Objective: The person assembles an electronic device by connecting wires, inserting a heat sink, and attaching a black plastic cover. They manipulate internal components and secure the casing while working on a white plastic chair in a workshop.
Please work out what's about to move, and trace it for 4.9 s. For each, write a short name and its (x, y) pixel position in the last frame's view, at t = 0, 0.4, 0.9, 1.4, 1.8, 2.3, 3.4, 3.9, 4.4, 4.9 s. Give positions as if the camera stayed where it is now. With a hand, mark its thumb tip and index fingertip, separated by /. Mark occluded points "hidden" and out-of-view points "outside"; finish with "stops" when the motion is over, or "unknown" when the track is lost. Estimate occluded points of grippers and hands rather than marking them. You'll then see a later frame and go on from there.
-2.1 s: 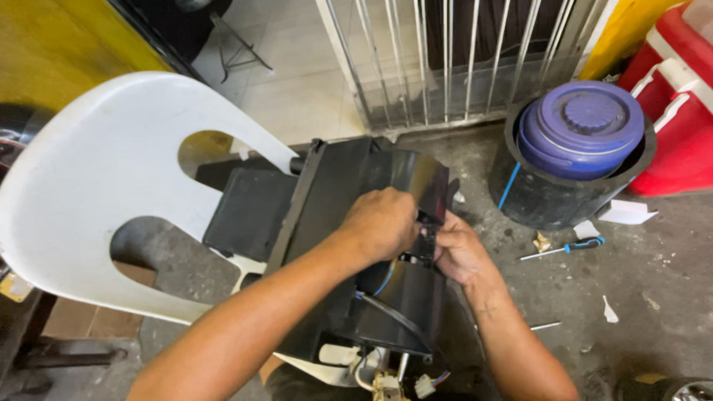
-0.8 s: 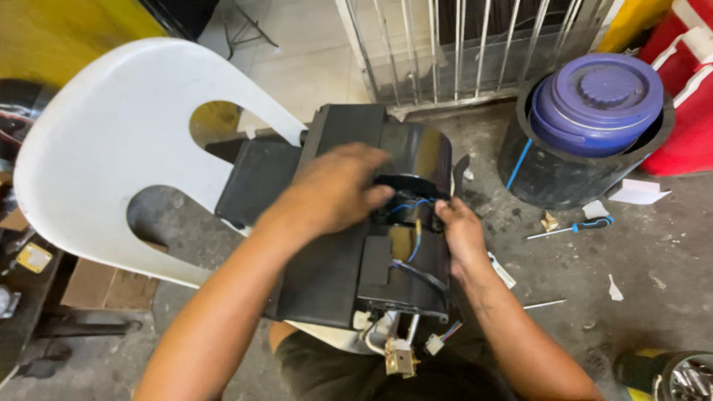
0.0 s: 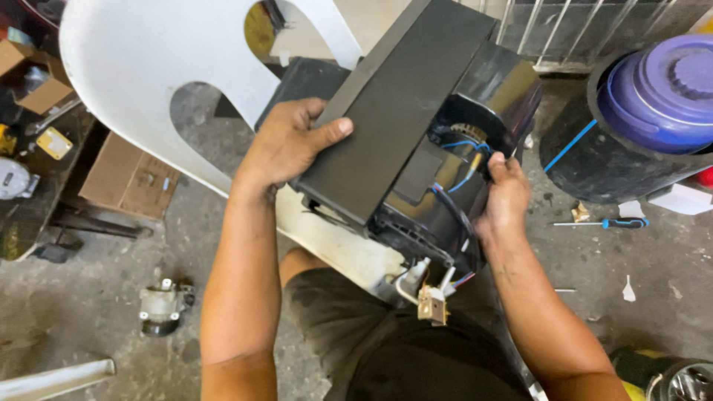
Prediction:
black plastic blower unit with wires: (418, 139) (412, 141) (407, 137) (403, 149) (421, 135) (416, 144) (406, 154) (407, 164) (397, 159) (399, 163)
left hand: (351, 123)/(344, 121) (335, 131)/(337, 124) (315, 121)/(321, 110) (309, 131)/(316, 125) (324, 125)/(337, 117) (326, 133)/(336, 124) (314, 147)/(329, 147) (317, 154)/(333, 152) (301, 166)/(318, 155) (304, 161)/(320, 155)
right hand: (498, 151)/(488, 146) (492, 162)/(488, 171) (494, 169)/(484, 174) (492, 174)/(482, 168) (505, 167)/(496, 154) (501, 169)/(495, 160) (483, 157)/(479, 148) (474, 159)/(472, 157) (476, 158)/(465, 160) (472, 160)/(465, 156)

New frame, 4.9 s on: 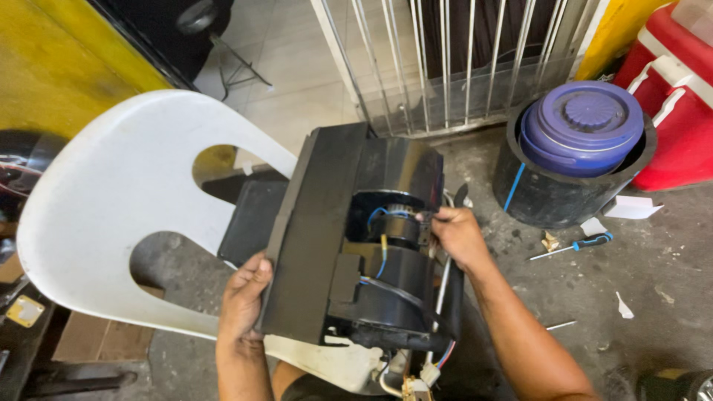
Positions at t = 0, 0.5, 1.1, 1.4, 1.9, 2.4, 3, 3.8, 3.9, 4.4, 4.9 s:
black plastic blower unit with wires: (356, 239) (358, 240) (369, 240) (368, 244) (375, 241) (388, 236) (353, 224) (348, 224) (349, 225) (343, 221) (344, 220)
left hand: (266, 262)/(281, 250) (268, 264)/(284, 251) (376, 207)/(382, 200) (389, 198)/(393, 197) (416, 207)/(397, 211) (418, 211)/(411, 208) (304, 214)/(274, 183) (257, 244)/(267, 236) (257, 244)/(268, 236) (253, 248)/(261, 234) (260, 248)/(265, 234)
right hand: (423, 220)/(416, 217) (427, 228)/(413, 216) (420, 218)/(415, 219) (419, 221)/(415, 219) (420, 222)/(414, 214) (442, 212)/(446, 182) (437, 204)/(447, 172) (442, 154)/(445, 135) (442, 151)/(445, 135) (430, 156)/(445, 133) (428, 159)/(447, 133)

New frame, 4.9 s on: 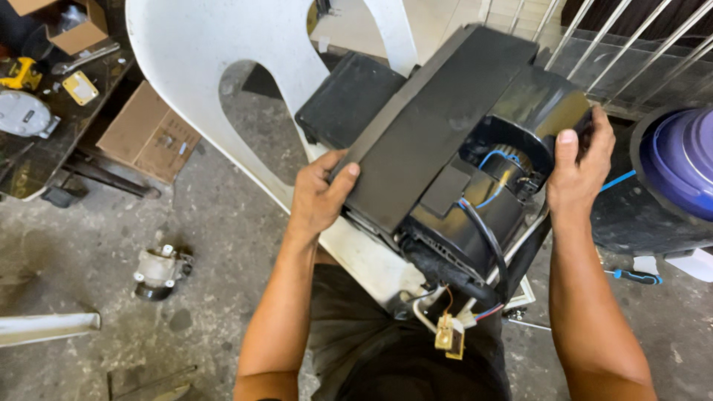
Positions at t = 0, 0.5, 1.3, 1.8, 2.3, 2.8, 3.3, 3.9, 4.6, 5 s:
black plastic blower unit with wires: (459, 165) (459, 170) (466, 154) (453, 162) (471, 155) (489, 162) stops
left hand: (355, 165)/(360, 153) (358, 168)/(360, 158) (398, 152)/(368, 130) (386, 156)/(353, 134) (407, 143)/(392, 109) (480, 150)/(498, 148) (506, 159)/(507, 138) (480, 168)/(491, 155) (470, 162)/(465, 151) (462, 161)/(456, 151)
right hand: (565, 131)/(596, 109) (564, 131)/(592, 109) (557, 125)/(589, 99) (549, 119)/(563, 96) (538, 142)/(561, 106) (519, 202)/(518, 188) (509, 172)/(512, 163) (526, 154)/(521, 149) (471, 120)/(462, 112) (471, 121)/(460, 114)

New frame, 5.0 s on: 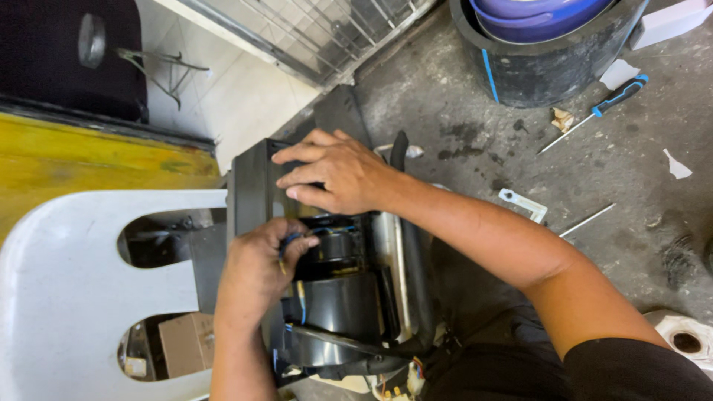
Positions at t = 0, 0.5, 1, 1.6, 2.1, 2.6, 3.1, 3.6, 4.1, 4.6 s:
black plastic blower unit with wires: (312, 256) (312, 256) (312, 256) (293, 262) (241, 280) (179, 377) (180, 370) (184, 368) (192, 348) (186, 344)
left hand: (313, 239)/(301, 233) (271, 224)/(260, 226) (342, 263)/(341, 230) (247, 289)/(213, 265) (213, 313)/(189, 273) (302, 367)/(207, 365) (294, 358)/(195, 371) (285, 357)/(211, 360) stops
right hand: (295, 195)/(288, 188) (295, 200)/(286, 190) (301, 200)/(292, 192) (319, 214)/(305, 138) (313, 201)/(293, 139) (212, 394)/(169, 344) (256, 372)/(181, 347) (226, 373)/(179, 355) (189, 346)/(199, 323) (191, 357)/(198, 333)

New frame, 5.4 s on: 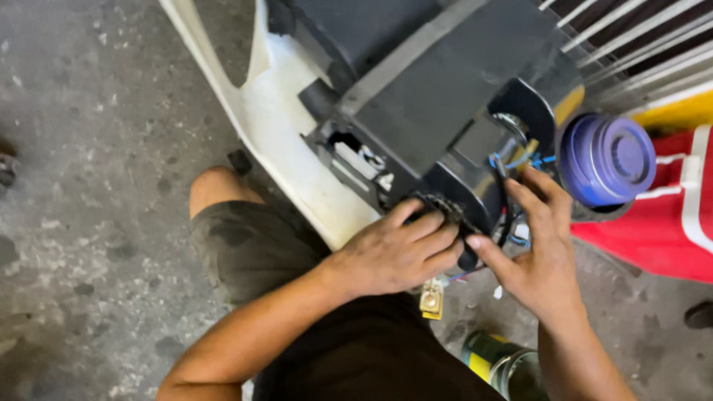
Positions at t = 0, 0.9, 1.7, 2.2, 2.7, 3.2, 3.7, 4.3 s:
black plastic blower unit with wires: (457, 117) (487, 124) (434, 113) (429, 114) (437, 111) (436, 118) (444, 114) (424, 112)
left hand: (433, 264)/(447, 247) (385, 228)/(373, 219) (387, 214)/(368, 189) (389, 217)/(352, 172) (389, 218)/(356, 172) (401, 215)/(352, 167) (399, 217)/(349, 166) (394, 213)/(343, 163)
right hand: (468, 240)/(507, 184) (505, 264)/(518, 207) (362, 161)/(343, 94) (355, 163)/(336, 103) (358, 171)/(340, 111) (327, 135)/(349, 123) (318, 137)/(339, 127) (305, 115)/(313, 104)

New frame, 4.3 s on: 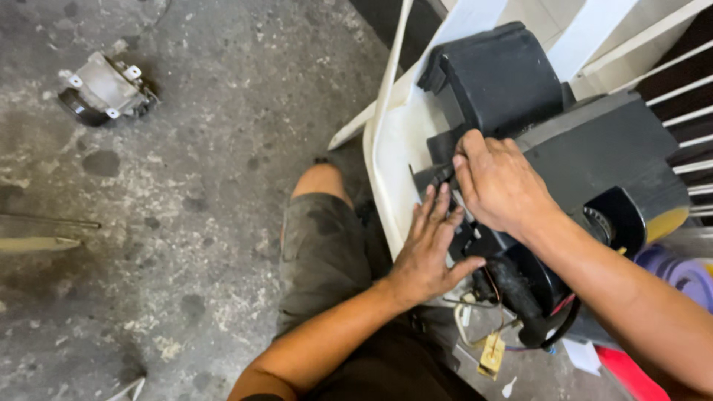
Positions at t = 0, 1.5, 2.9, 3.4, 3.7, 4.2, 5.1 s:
black plastic blower unit with wires: (563, 200) (523, 198) (586, 259) (589, 254) (590, 254) (597, 259) (602, 265)
left hand: (480, 268)/(459, 208) (427, 171)/(410, 135) (614, 183)/(603, 139) (683, 217)/(641, 191) (667, 211)/(630, 192) (674, 212)/(640, 196) (656, 209)/(626, 189)
right hand: (459, 160)/(466, 154) (670, 211)/(667, 195) (563, 354)/(552, 325) (579, 292)/(599, 278) (569, 287)/(590, 274) (566, 287)/(578, 285) (569, 293)/(576, 287)

